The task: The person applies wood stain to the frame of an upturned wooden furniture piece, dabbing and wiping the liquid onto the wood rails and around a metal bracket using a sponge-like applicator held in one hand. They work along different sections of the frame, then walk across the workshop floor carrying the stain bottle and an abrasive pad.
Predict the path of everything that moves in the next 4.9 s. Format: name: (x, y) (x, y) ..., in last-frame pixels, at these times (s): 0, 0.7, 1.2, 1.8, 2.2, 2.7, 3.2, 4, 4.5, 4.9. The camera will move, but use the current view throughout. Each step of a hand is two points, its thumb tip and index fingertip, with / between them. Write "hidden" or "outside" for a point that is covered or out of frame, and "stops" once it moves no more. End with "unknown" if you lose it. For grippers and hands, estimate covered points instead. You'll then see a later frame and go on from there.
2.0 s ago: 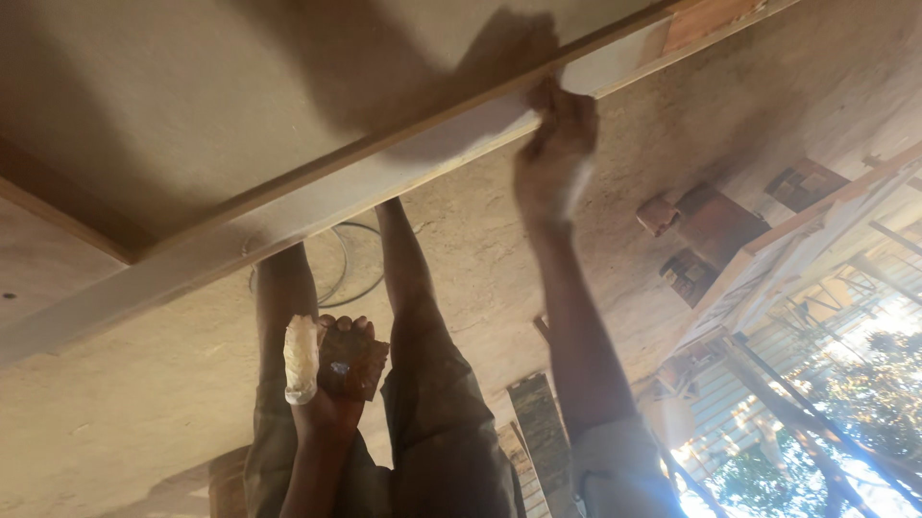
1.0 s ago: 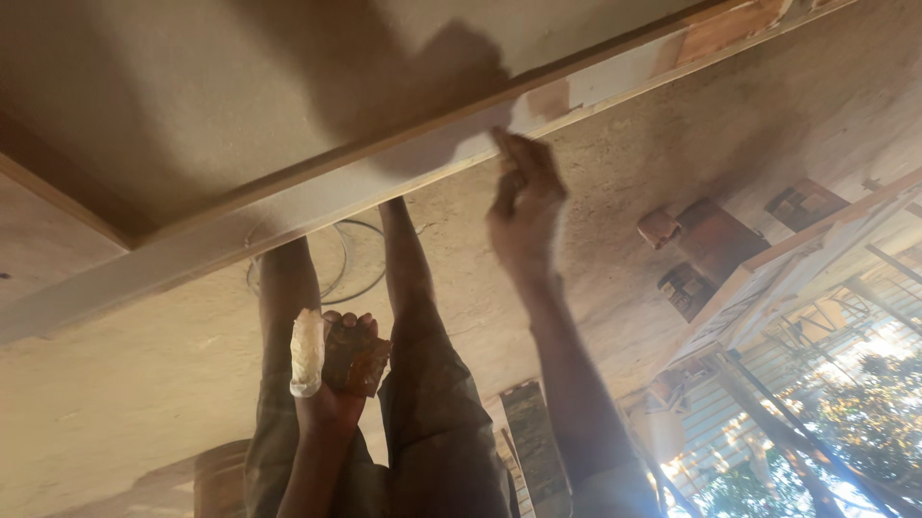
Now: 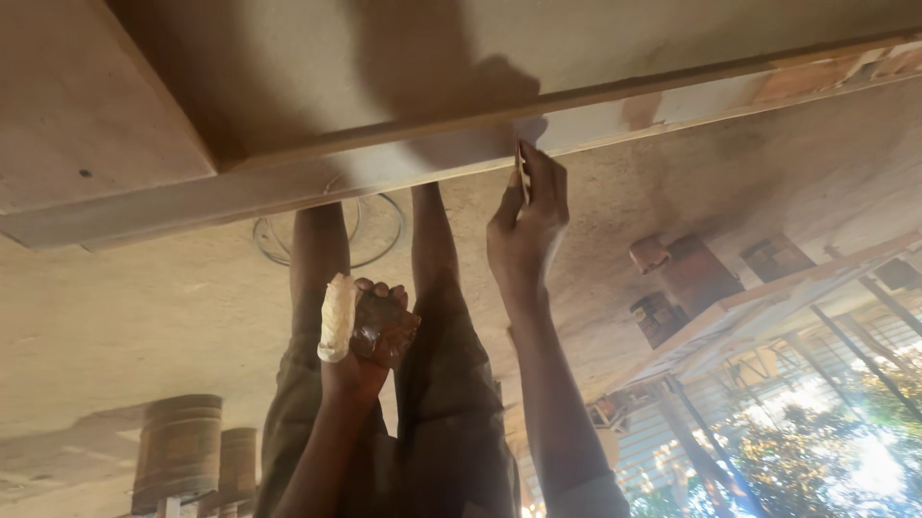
dark square scraper plate with brown filler: (385, 329) (370, 333) (359, 337) (358, 335) (326, 337) (360, 338) (338, 328) (194, 322) (188, 312) (202, 313)
thin stained metal scraper: (523, 173) (543, 163) (491, 185) (531, 157) (404, 190) (536, 168) (367, 205) (293, 185) (328, 187) (203, 224)
left hand: (339, 294)/(363, 289) (324, 301)/(349, 294) (312, 299)/(338, 296) (313, 301)/(338, 294) (280, 304)/(305, 295) (306, 309)/(339, 298) (318, 310)/(328, 297) (144, 281)/(178, 273) (138, 276)/(173, 265) (153, 276)/(186, 268)
right hand: (519, 180)/(519, 148) (533, 172)/(534, 140) (490, 189)/(488, 154) (521, 176)/(532, 130) (408, 196)/(400, 161) (531, 179)/(523, 146) (377, 215)/(358, 186) (284, 186)/(292, 153) (324, 197)/(321, 161) (211, 228)/(191, 189)

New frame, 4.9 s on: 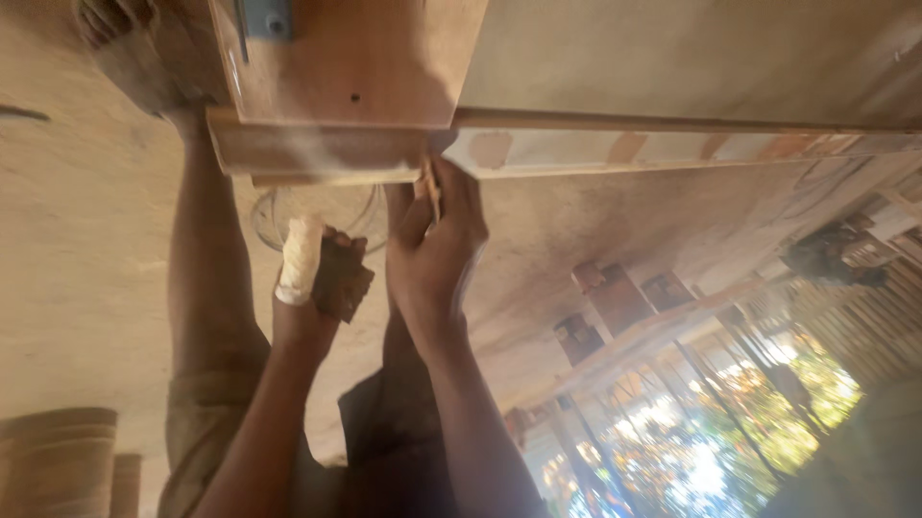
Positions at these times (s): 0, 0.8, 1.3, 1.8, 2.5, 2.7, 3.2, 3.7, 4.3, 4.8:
dark square scraper plate with brown filler: (341, 281) (346, 282) (345, 280) (343, 280) (353, 262) (353, 262) (344, 267) (147, 294) (35, 355) outside
thin stained metal scraper: (431, 191) (494, 205) (515, 208) (506, 199) (522, 153) (416, 174) (322, 169) (248, 158) (284, 167) (247, 170)
left hand: (303, 238)/(326, 235) (312, 243)/(329, 238) (311, 240)/(329, 236) (307, 240)/(325, 235) (321, 228)/(349, 227) (323, 226)/(349, 225) (305, 230)/(326, 218) (58, 283)/(102, 250) outside outside
right hand: (435, 196)/(433, 158) (498, 204)/(506, 190) (525, 207)/(535, 186) (518, 205)/(518, 184) (511, 153)/(510, 124) (419, 173)/(402, 141) (323, 173)/(310, 128) (241, 168)/(250, 130) (267, 164)/(273, 128) (235, 174)/(234, 123)

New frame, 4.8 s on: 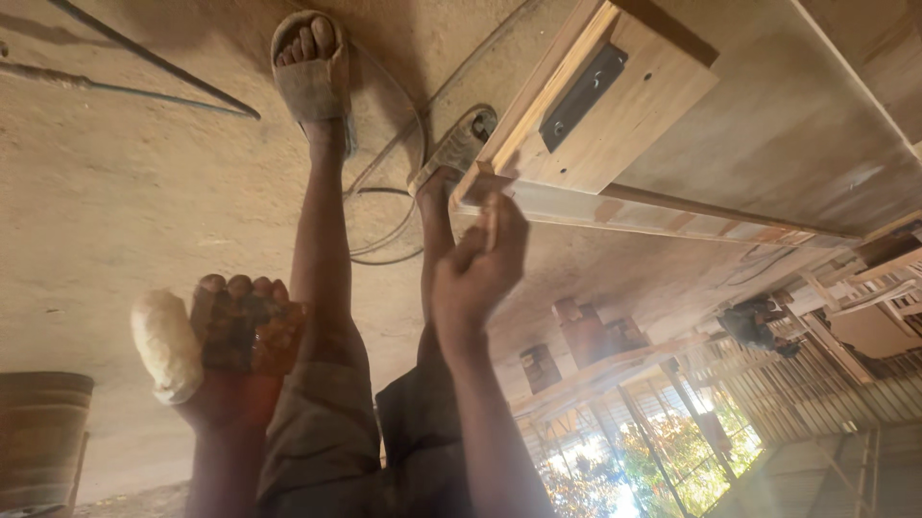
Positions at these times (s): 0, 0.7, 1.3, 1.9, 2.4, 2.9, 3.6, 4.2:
dark square scraper plate with brown filler: (252, 334) (287, 328) (315, 304) (426, 244) (435, 240) stops
thin stained metal scraper: (491, 222) (457, 210) (464, 242) (524, 226) (533, 213) (536, 226) (526, 195) (571, 206)
left hand: (176, 310)/(217, 293) (213, 312)/(253, 290) (257, 284)/(284, 269) (380, 216)/(409, 204) (397, 217)/(411, 201) (397, 206)/(413, 191) (400, 212)/(411, 196) (401, 211)/(415, 198)
right hand: (480, 223)/(491, 190) (440, 216)/(456, 191) (465, 239)/(465, 210) (530, 223)/(527, 192) (528, 206)/(519, 172) (521, 199)/(514, 178) (530, 179)/(530, 145) (575, 199)/(572, 163)

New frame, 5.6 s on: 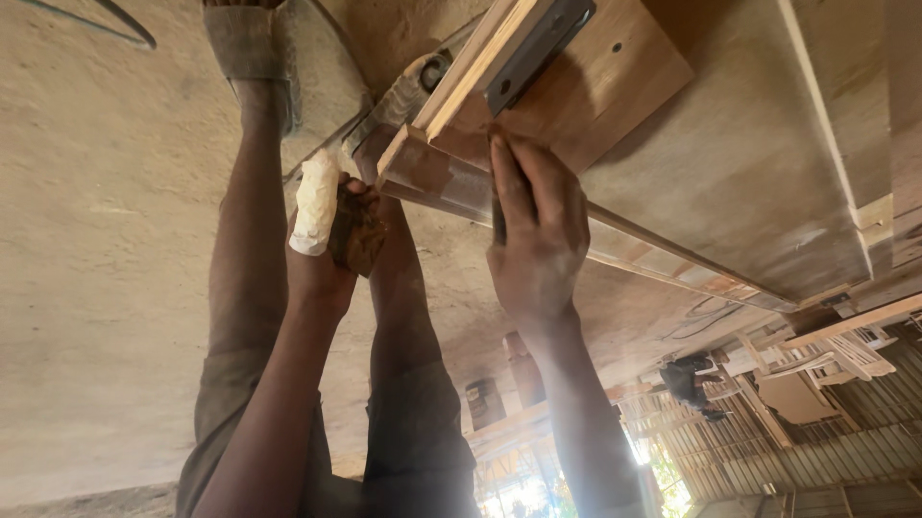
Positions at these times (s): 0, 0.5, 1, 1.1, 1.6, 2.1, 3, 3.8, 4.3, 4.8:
dark square scraper plate with brown filler: (359, 230) (355, 232) (359, 233) (358, 231) (360, 230) (360, 231) (357, 238) (354, 245) stops
thin stained metal scraper: (497, 206) (500, 237) (452, 244) (471, 260) (495, 242) (496, 250) (529, 257) (558, 206) (535, 247) (531, 229)
left hand: (321, 190)/(342, 179) (316, 189)/(336, 179) (315, 191)/(339, 180) (314, 185)/(338, 175) (321, 184)/(342, 173) (315, 184)/(336, 173) (317, 193)/(338, 185) (311, 200)/(330, 194) (317, 202)/(332, 197) (321, 209)/(337, 202)
right hand: (502, 186)/(493, 141) (511, 242)/(503, 187) (468, 235)/(467, 198) (475, 248)/(477, 207) (500, 237)/(501, 191) (511, 246)/(507, 191) (524, 252)/(520, 215) (558, 191)/(567, 160) (528, 223)/(540, 199) (538, 227)/(547, 189)

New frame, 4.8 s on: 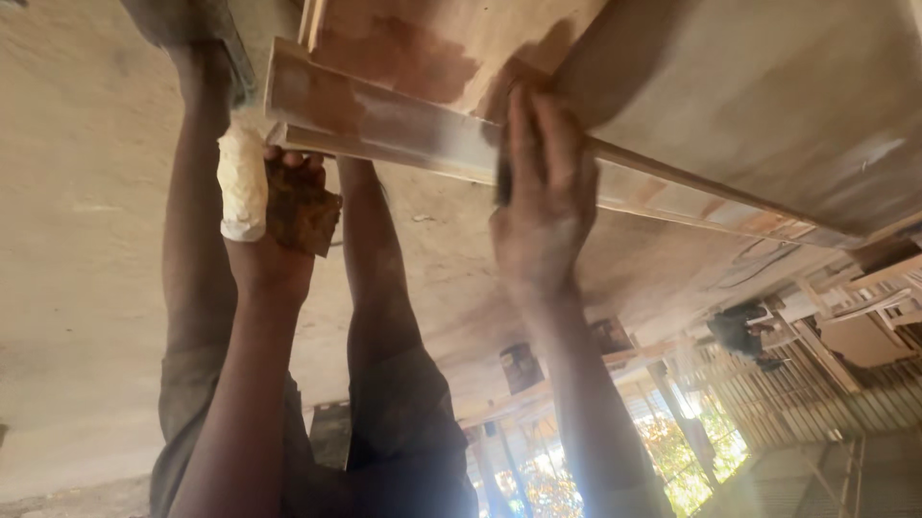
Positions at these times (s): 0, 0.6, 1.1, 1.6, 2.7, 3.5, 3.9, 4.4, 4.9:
dark square scraper plate with brown filler: (303, 213) (314, 204) (315, 204) (305, 201) (300, 203) (308, 196) (312, 195) (309, 196) (303, 198)
thin stained metal scraper: (504, 165) (490, 135) (520, 115) (556, 83) (551, 52) (532, 120) (608, 25) (506, 117) (530, 74)
left hand: (244, 166)/(268, 157) (258, 162)/(287, 145) (264, 160)/(291, 146) (237, 153)/(272, 138) (228, 154)/(265, 145) (242, 156)/(275, 142) (253, 153)/(277, 138) (247, 150)/(273, 137) (237, 149)/(268, 142)
right hand: (515, 163)/(516, 108) (491, 91)/(511, 45) (528, 83)/(538, 21) (556, 50)/outside (541, 15)/outside (532, 70)/(534, 8) outside (496, 79)/(499, 30) (517, 51)/outside

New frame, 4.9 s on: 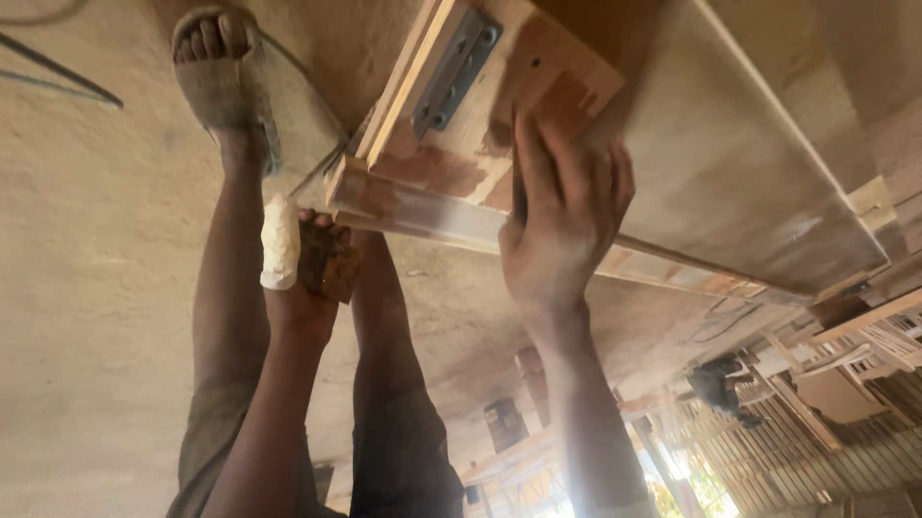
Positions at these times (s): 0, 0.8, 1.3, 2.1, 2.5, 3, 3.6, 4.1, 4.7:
dark square scraper plate with brown filler: (329, 263) (323, 265) (324, 260) (327, 257) (310, 247) (313, 246) (311, 252) stops
thin stained metal scraper: (519, 183) (473, 161) (502, 169) (470, 190) (441, 298) (459, 259) (483, 207) (494, 176) (507, 137)
left hand: (280, 224)/(304, 218) (276, 225)/(302, 219) (275, 222)/(299, 215) (278, 220)/(300, 213) (249, 213)/(285, 200) (242, 219)/(289, 200) (240, 218)/(285, 202) stops
right hand: (509, 165)/(514, 131) (474, 116)/(483, 89) (500, 151)/(501, 97) (471, 140)/(468, 109) (464, 297)/(422, 234) (405, 302)/(356, 258) (480, 220)/(507, 105) (531, 186)/(511, 154) (514, 123)/(510, 80)

